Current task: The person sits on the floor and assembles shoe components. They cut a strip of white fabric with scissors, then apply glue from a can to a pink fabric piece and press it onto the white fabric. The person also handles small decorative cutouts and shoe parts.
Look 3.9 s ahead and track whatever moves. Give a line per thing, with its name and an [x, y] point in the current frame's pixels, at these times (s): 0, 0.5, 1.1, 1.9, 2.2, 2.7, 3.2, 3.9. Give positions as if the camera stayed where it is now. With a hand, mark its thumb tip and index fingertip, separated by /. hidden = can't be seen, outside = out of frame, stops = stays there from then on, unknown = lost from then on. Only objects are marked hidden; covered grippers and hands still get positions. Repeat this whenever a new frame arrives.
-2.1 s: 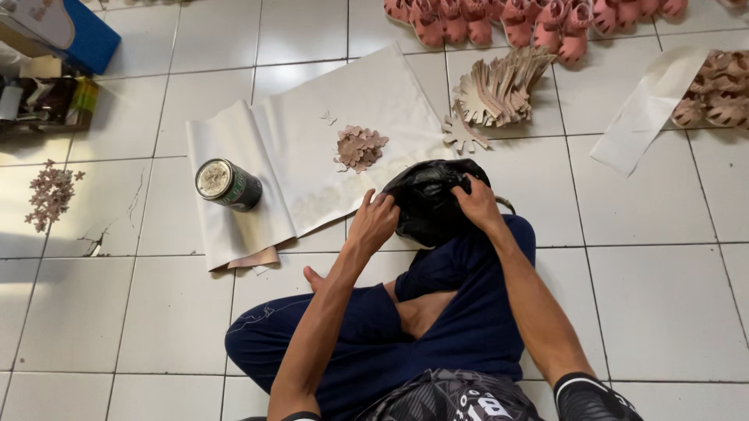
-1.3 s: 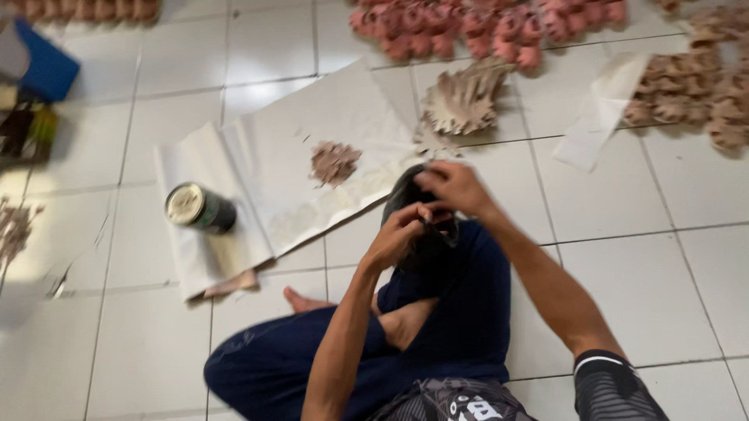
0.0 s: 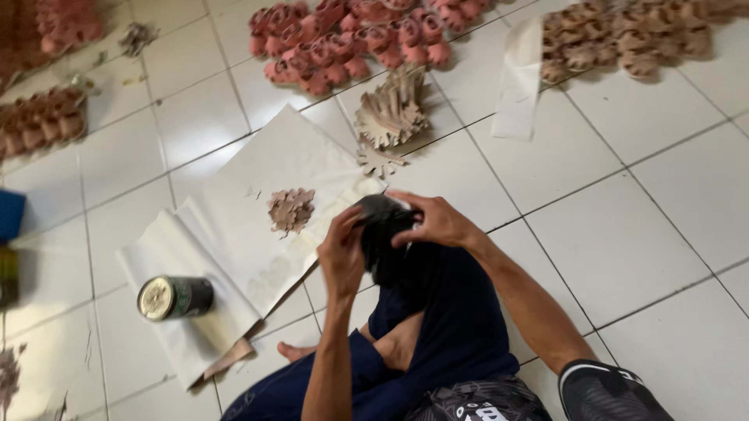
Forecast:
small black plastic bag: [389, 236] [494, 205] outside outside outside hidden hidden hidden
white label sheet strip: [518, 80] [518, 80] [518, 80] [518, 80] [480, 97] [497, 76] [483, 110] [483, 110]
beige fringed shoe upper piece: [379, 160] [379, 160] [379, 160] [379, 160] [379, 160] [379, 160] [379, 160] [367, 137]
left hand: [357, 228]/[354, 207] [491, 179]/[495, 160] [379, 241]/[377, 234] [358, 290]/[358, 282] [353, 306]/[354, 300] [356, 302]/[359, 297] [355, 301]/[358, 294] [348, 295]/[349, 289]
right hand: [399, 228]/[391, 189] [509, 196]/[509, 182] outside [490, 152]/[507, 128] [481, 154]/[488, 137] [499, 105]/[493, 107] [390, 157]/[402, 142] [377, 149]/[389, 133]

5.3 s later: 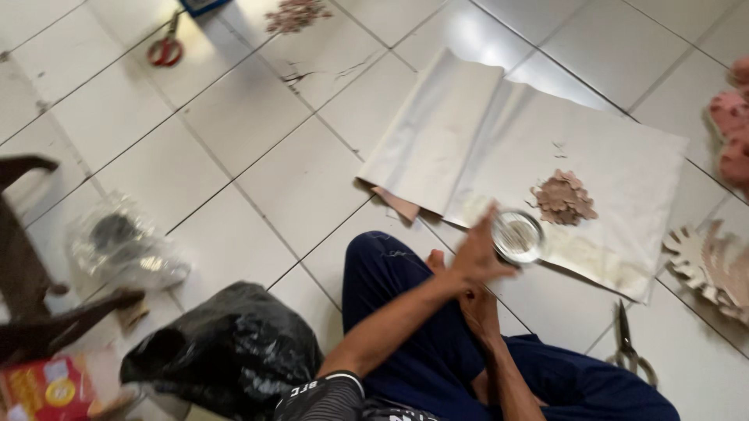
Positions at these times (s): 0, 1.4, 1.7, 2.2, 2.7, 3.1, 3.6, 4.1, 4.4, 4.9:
green glue can: [513, 239] [514, 271] stops
large black plastic bag: [222, 351] [164, 333] [121, 358] [134, 369] [134, 369] [134, 369] [134, 369] [134, 369] [134, 369] hidden
beige fringed shoe upper piece: hidden hidden hidden outside [285, 364] [290, 359] [290, 335] [286, 366] [290, 345] [483, 284]
left hand: [520, 277]/[494, 201] [139, 363]/[137, 341] [158, 374]/[85, 405] [213, 396]/[186, 418] [301, 373]/[268, 374] [280, 367]/[269, 371] [296, 346]/[283, 345] [283, 382]/[278, 369] [266, 361]/[277, 338] [473, 283]/[467, 275]
right hand: [456, 281]/[458, 275] [254, 351]/[246, 335] [310, 361]/[305, 336] [310, 362]/[303, 339] [311, 360]/[301, 337] [302, 344]/[303, 339] [307, 328]/[306, 312] [287, 367]/[295, 361] [310, 356]/[307, 325] [493, 306]/[500, 274]

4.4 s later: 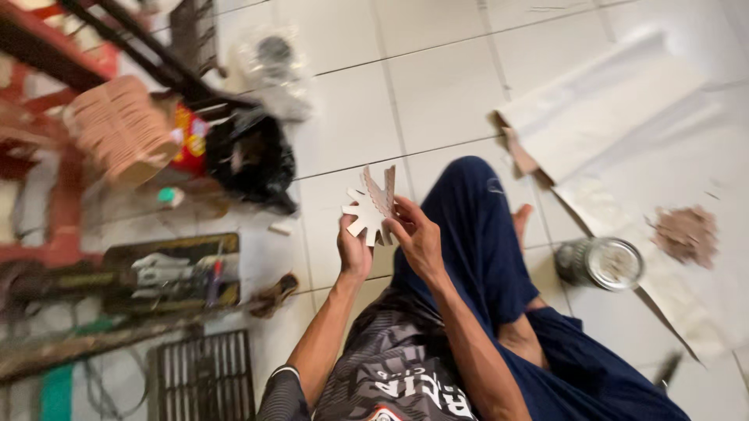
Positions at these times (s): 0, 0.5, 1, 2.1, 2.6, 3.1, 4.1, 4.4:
beige fringed shoe upper piece: [372, 208] [575, 247] [700, 335] [708, 363] [701, 377] [692, 388] [661, 385] [656, 382]
left hand: [346, 211]/[361, 200] [568, 239]/[565, 232] [705, 325]/[710, 295] [708, 358]/[688, 358] [706, 361]/[680, 361] [715, 384]/[690, 379] [695, 377]/[707, 373] [685, 376]/[695, 374]
right hand: [388, 223]/[396, 199] [573, 269]/[595, 249] [692, 373]/[727, 377] [721, 383]/outside [731, 403]/outside [708, 382]/outside [703, 379]/[711, 388] [697, 382]/[706, 388]

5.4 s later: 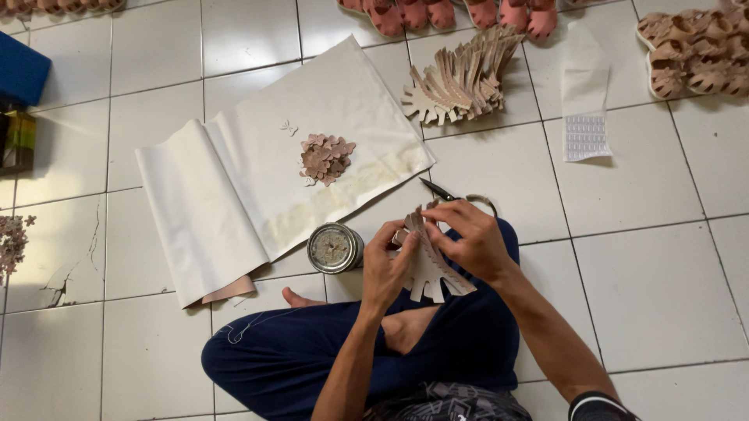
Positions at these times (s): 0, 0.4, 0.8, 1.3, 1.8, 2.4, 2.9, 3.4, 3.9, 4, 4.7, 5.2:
green glue can: [336, 247] [336, 247] [336, 247] [336, 247] [336, 247] [336, 247] [336, 247] [334, 248] [328, 266] [325, 271] [318, 273] [318, 273]
beige fringed shoe upper piece: [432, 260] [418, 220] [435, 103] [433, 105] hidden hidden hidden hidden hidden hidden hidden hidden
stack of beige shoe uppers: [461, 80] [461, 80] [461, 80] [467, 78] [463, 81] [463, 84] [481, 88] [475, 96] stops
white fabric sheet: [281, 167] [281, 167] [281, 167] [281, 167] [281, 167] [281, 167] [281, 167] [281, 167] [281, 167] [281, 167] [280, 151] [291, 135]
left hand: [414, 231]/[415, 225] [410, 207]/[401, 211] [406, 192]/[394, 185] [419, 125]/[404, 107] [421, 123]/[407, 108] [429, 99]/[413, 85] [442, 107]/[436, 90] [352, 246]/[350, 237] [273, 247]/[249, 233] [260, 240]/[251, 230] [180, 234]/[173, 234] [223, 198]/[222, 215]
right hand: [428, 226]/[428, 213] [421, 237]/[426, 202] [447, 121]/[453, 113] [468, 103]/[479, 96] [467, 102]/[473, 101] [481, 78]/[527, 62] [495, 111]/[519, 104] [474, 205]/[476, 179] [345, 240]/[344, 235] [345, 242]/[342, 243] [417, 154]/[426, 156] [435, 186]/[444, 200]

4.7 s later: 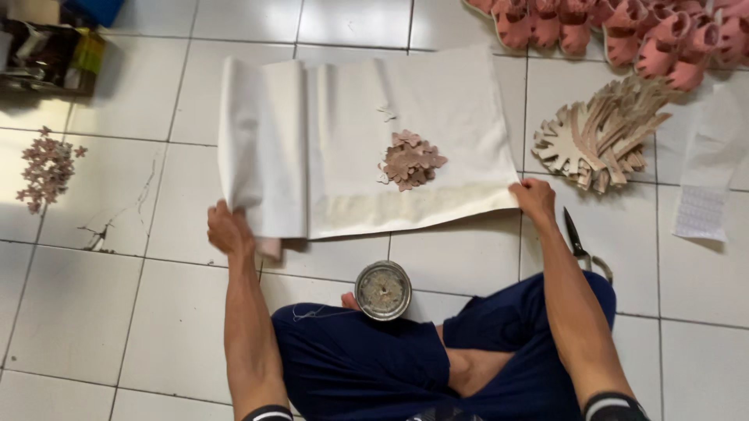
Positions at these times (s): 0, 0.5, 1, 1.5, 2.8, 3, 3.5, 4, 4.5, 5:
green glue can: [383, 290] [383, 290] [383, 290] [383, 290] [290, 268] [271, 277] [264, 282] stops
white fabric sheet: [369, 146] [381, 130] [368, 124] [368, 125] [377, 127] [377, 127] [372, 125] [369, 143] [366, 145] [362, 157]
pile of pink bow cutouts: [411, 160] [411, 160] [411, 160] [390, 164] [405, 194] stops
left hand: [238, 206]/[230, 204] [289, 177]/[281, 194] [264, 114]/[244, 118] [354, 213]/[353, 218] [310, 263]/[253, 249] [290, 268]/[228, 257] [421, 248]/[423, 261] [391, 275]/[365, 267] [354, 282]/[361, 290] [336, 289]/[339, 291]
right hand: [506, 182]/[512, 185] [513, 219]/[514, 234] [413, 208]/[415, 168] [367, 172]/[369, 156] [456, 158]/[461, 143] [476, 150]/[479, 135] [479, 172]/[487, 151] [457, 183]/[471, 167] [493, 170]/[480, 171] [497, 201]/[511, 183]

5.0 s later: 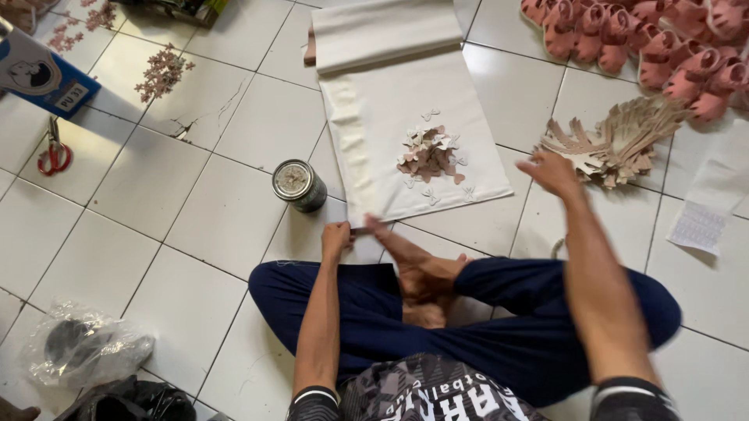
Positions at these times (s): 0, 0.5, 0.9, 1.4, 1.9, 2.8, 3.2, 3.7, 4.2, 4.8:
green glue can: [300, 186] [289, 184] [263, 186] stops
white fabric sheet: [404, 111] [402, 108] [402, 108] [397, 110] [401, 118] [400, 112] [401, 116] [400, 116] [397, 110] [389, 83]
large black metal scissors: [559, 247] [559, 247] [573, 227] [499, 215] [412, 267] [400, 260] [394, 242] [389, 231] [389, 224] [396, 230]
left hand: [353, 213]/[355, 219] [296, 190]/[293, 167] [362, 213]/[353, 215] [363, 214]/[371, 216] [377, 219]/[373, 226] [377, 216]/[370, 214] [376, 218]/[370, 214] [376, 222]/[374, 220] stops
right hand: [508, 167]/[525, 160] [486, 207]/[492, 192] [445, 184]/[457, 174] [488, 197]/[468, 214] [401, 260]/[401, 280] [397, 249]/[392, 272] [387, 232]/[383, 253] [384, 222]/[382, 244] [382, 211]/[384, 234] [383, 207]/[386, 229]

